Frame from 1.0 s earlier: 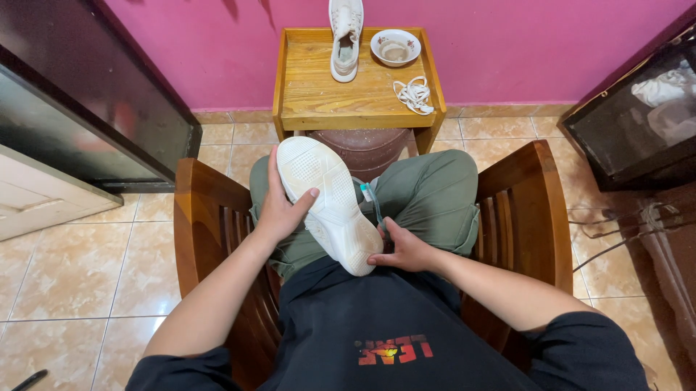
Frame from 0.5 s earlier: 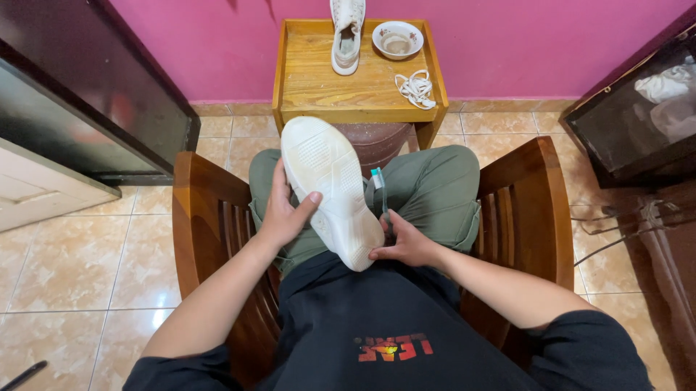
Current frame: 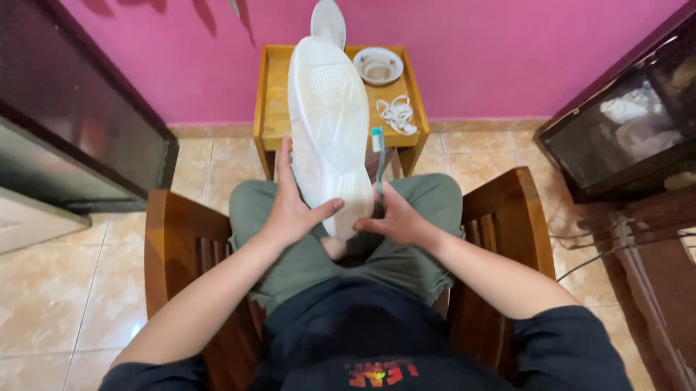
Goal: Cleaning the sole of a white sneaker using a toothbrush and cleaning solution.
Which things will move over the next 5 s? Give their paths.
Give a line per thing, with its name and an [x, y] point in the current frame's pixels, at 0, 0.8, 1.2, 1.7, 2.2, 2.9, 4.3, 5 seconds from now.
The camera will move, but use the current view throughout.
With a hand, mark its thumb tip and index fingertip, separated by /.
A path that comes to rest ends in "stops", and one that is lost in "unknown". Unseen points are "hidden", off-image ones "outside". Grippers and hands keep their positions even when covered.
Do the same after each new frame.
white sneaker: [328, 136] [293, 88] [304, 111] [286, 93] [284, 56] [292, 72] stops
white sneaker: [328, 22] [328, 22] [328, 22] [328, 22] [328, 22] [327, 23] [369, 151] [380, 158]
toothbrush with teal and white bristles: [381, 163] [342, 109] [334, 120] [333, 125] [330, 125] [341, 114] [430, 138] [454, 156]
left hand: [344, 201]/[279, 132] [312, 119]/[257, 95] [320, 133]/[287, 105] [311, 117]/[307, 95] [301, 84]/[306, 68] [336, 108]/[329, 79] [336, 210]/[342, 205] [372, 232]/[345, 170]
right hand: [350, 227]/[367, 200] [324, 142]/[333, 128] [334, 146]/[331, 132] [333, 143]/[329, 134] [338, 143]/[334, 131] [346, 133]/[343, 124] [406, 167]/[409, 152] [425, 185]/[421, 158]

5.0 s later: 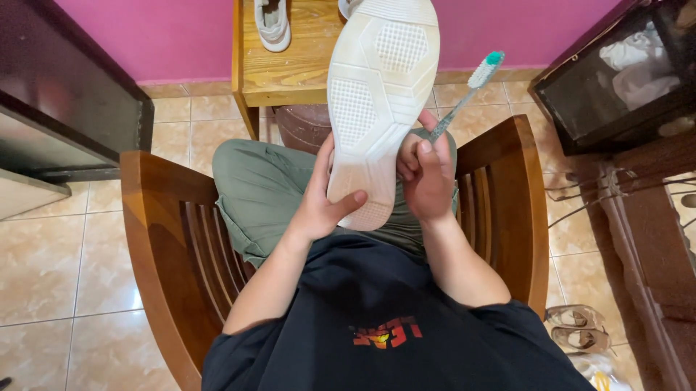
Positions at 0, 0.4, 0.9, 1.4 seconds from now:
white sneaker: [377, 106] [356, 99] [377, 80] [316, 129]
toothbrush with teal and white bristles: [457, 106] [473, 80] [408, 104] [381, 121]
left hand: [368, 192]/[336, 126] [360, 193]/[313, 126] [372, 150]/[329, 80] [320, 188]/[279, 141]
right hand: [425, 139]/[420, 110] [469, 104]/[451, 92] [426, 112]/[423, 101] [402, 132]/[401, 122]

